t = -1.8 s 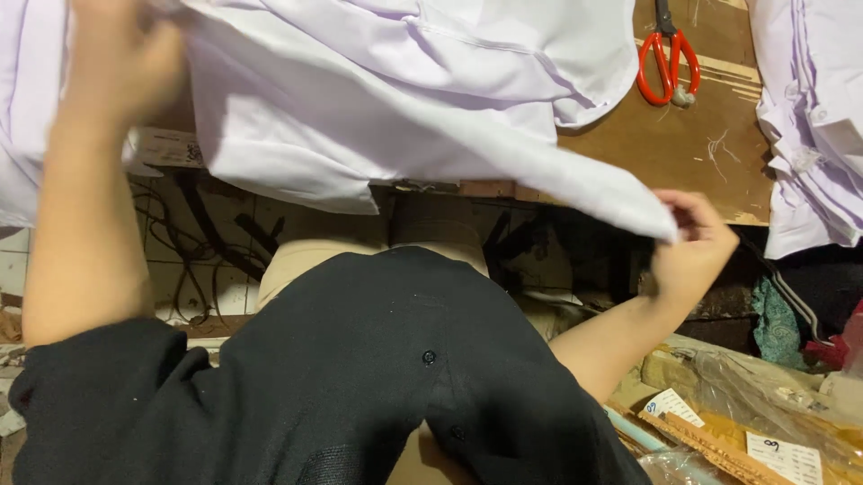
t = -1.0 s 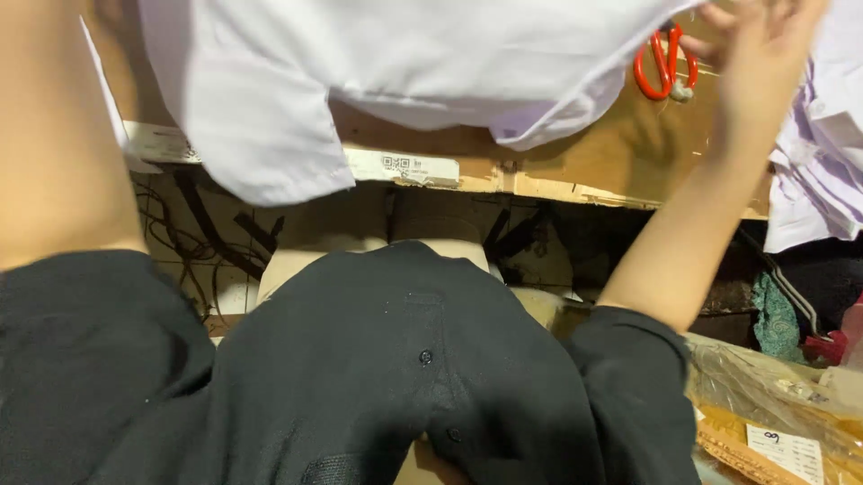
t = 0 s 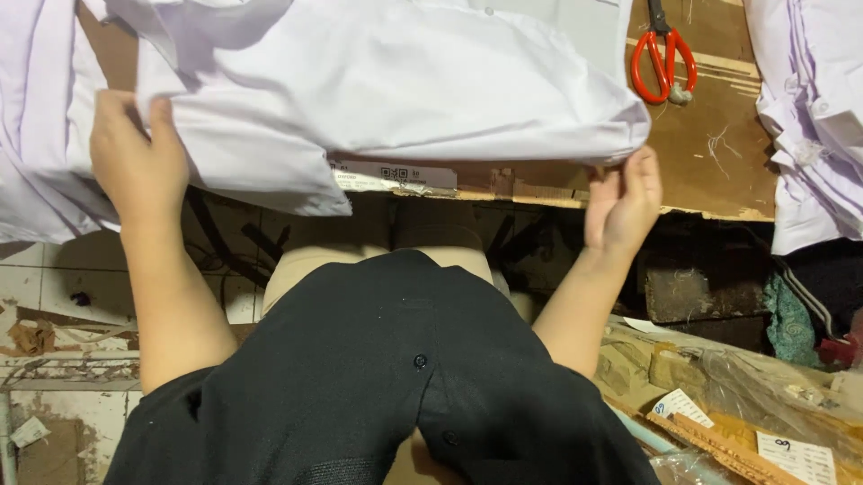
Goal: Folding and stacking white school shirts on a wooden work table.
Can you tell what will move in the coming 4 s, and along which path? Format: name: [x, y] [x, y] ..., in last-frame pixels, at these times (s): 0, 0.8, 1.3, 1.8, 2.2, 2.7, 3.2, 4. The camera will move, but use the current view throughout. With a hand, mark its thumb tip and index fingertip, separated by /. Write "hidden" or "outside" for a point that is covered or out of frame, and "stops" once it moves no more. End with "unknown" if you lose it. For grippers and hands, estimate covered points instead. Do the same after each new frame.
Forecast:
white short-sleeved school shirt: [384, 67] [378, 84] [368, 54] outside [354, 80] [354, 97] [362, 98] [377, 92]
left hand: [156, 103]/[143, 115] [149, 140]/[133, 144] unknown
right hand: [629, 153]/[627, 155] [606, 235]/[576, 232] [655, 76]/[641, 74] [749, 62]/[750, 65] [591, 175]/[585, 190] [607, 220]/[598, 229] [604, 230]/[602, 234] [607, 147]/[609, 150]

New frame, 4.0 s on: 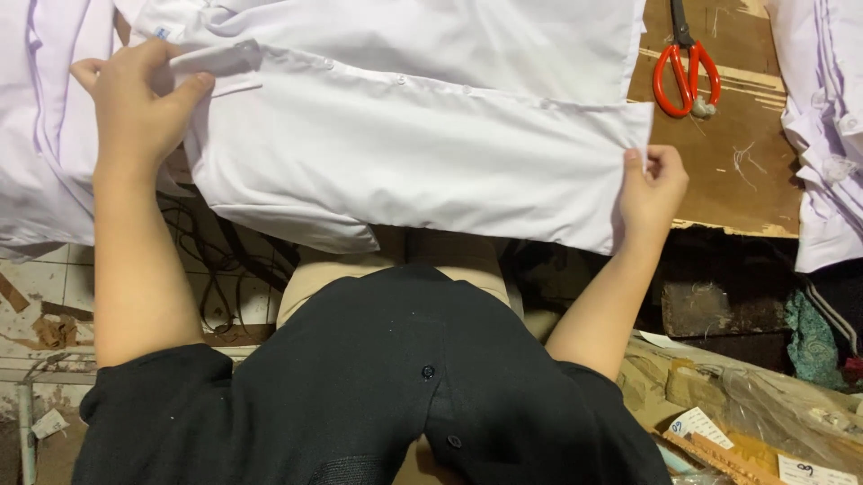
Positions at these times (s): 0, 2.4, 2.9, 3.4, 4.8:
white short-sleeved school shirt: [405, 94] [410, 24] outside [417, 12] [423, 52]
right hand: [633, 152]/[635, 156] outside [463, 81]/[478, 25] [566, 84]/[610, 53] [583, 97]/[602, 71]

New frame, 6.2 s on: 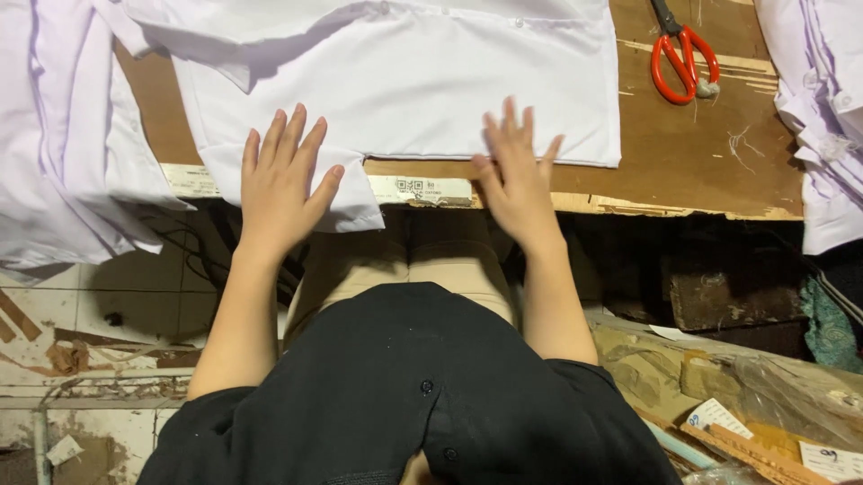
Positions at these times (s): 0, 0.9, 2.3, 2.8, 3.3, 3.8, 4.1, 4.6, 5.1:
white short-sleeved school shirt: [391, 57] [410, 30] [396, 18] [398, 6] [388, 4] [397, 7] [400, 13] [397, 16] [400, 30]
left hand: [343, 168]/[325, 125] [397, 122]/[390, 78] [333, 127]/[311, 91] [334, 124]/[311, 88] [333, 118]/[311, 82] [333, 121]/[312, 86] [314, 115]/[303, 96] [224, 139]/[211, 125] [235, 123]/[221, 94]
right hand: [486, 149]/[495, 113] [496, 92]/[508, 57] [568, 91]/[603, 75] [584, 91]/[627, 85] [585, 85]/[628, 79] [585, 92]/[627, 84] [584, 94]/[626, 85] [595, 97]/[625, 89] [621, 154]/[631, 150]

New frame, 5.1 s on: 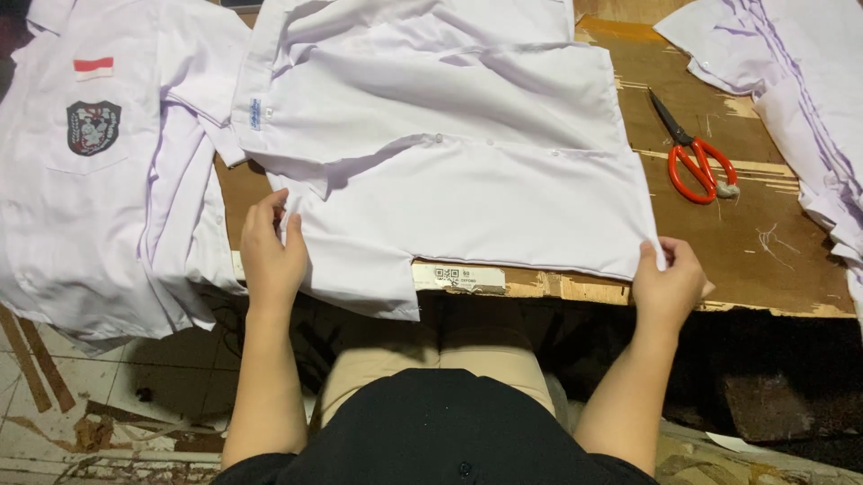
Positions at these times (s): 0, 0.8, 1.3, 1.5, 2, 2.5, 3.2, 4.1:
white short-sleeved school shirt: [438, 145] [420, 181] [417, 165] [421, 167] [434, 161] [433, 141] [453, 197] [454, 181]
left hand: [295, 219]/[286, 196] [276, 227]/[264, 188] [290, 161]/[279, 152] [298, 145]/[289, 126] [302, 43]/[294, 31] [291, 13]/outside [342, 39]/[303, 59] [315, 31]/[312, 47]
right hand: [645, 248]/[654, 245] [613, 239]/[636, 219] [626, 223]/[640, 199] [627, 190]/[639, 170] [570, 20]/[592, 7] outside [633, 107]/[641, 132] [623, 85]/[627, 85]

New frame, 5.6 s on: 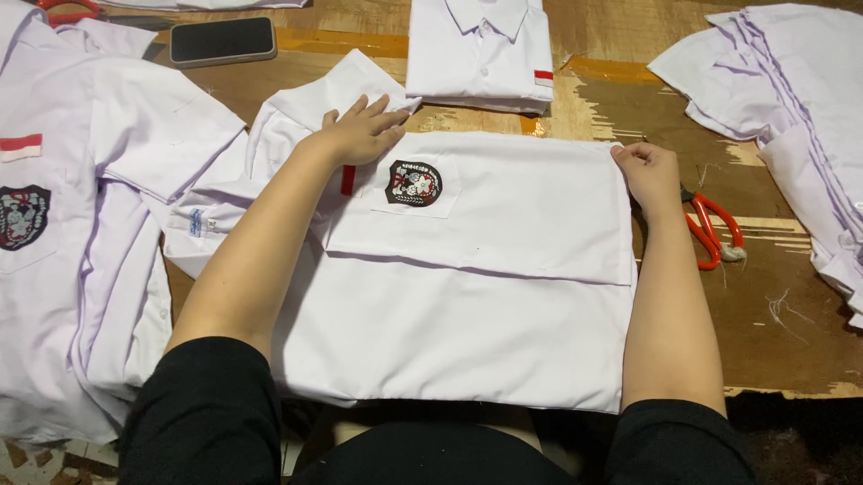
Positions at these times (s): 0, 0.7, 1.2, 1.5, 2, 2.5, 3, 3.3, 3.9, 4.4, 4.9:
white short-sleeved school shirt: [438, 256] [429, 253] [432, 250] [427, 248] [426, 245] [435, 248] [425, 247] stops
left hand: [400, 126]/[403, 115] [462, 237]/[463, 188] [464, 248]/[480, 228] [465, 250]/[479, 236] [454, 248]/[471, 233] [455, 241]/[478, 223] [456, 248]/[467, 240] [462, 247]/[453, 254] [464, 246]/[471, 209] stops
right hand: [618, 150]/[615, 153] [602, 156]/[611, 141] [596, 166]/[607, 151] [597, 221]/[613, 224] [597, 205]/[592, 208] [611, 196]/[606, 194] [603, 212]/[596, 212] [612, 205]/[630, 214] [485, 237]/[483, 230] [489, 219]/[490, 224] [495, 218]/[496, 218]

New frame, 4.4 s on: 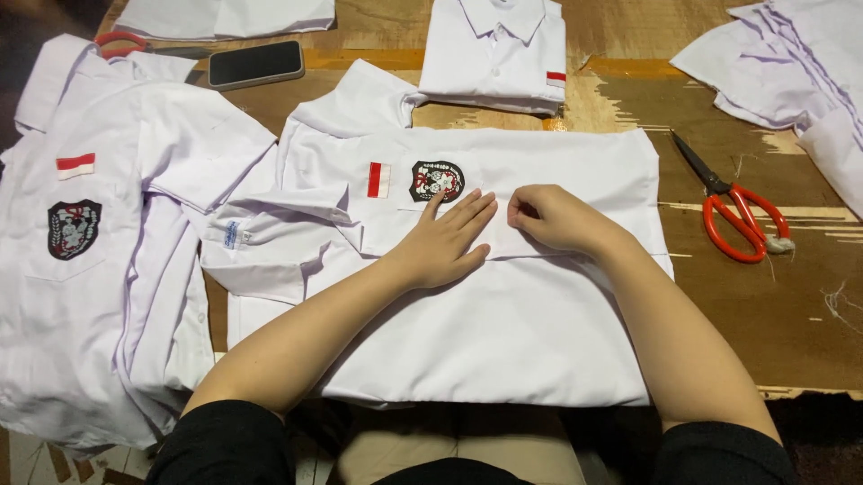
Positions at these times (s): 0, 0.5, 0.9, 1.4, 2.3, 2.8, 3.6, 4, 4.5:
white short-sleeved school shirt: [445, 253] [446, 254] [444, 255] [440, 257] [445, 259] [445, 258] [427, 263] [431, 267] [426, 260]
left hand: [489, 247]/[496, 208] [489, 248]/[495, 208] [489, 248]/[494, 205] [490, 250]/[492, 204] [403, 161]/[378, 126] [381, 150]/[359, 129] [276, 226]/[296, 181] [288, 211]/[296, 197] [274, 189]/[275, 201]
right hand: [514, 218]/[515, 224] [520, 217]/[521, 218] [529, 195]/[524, 200] [527, 209]/[523, 208] [627, 140]/[650, 151] [637, 144]/[642, 143] [571, 130]/[577, 115] [334, 230]/[337, 209] [314, 248]/[314, 245]

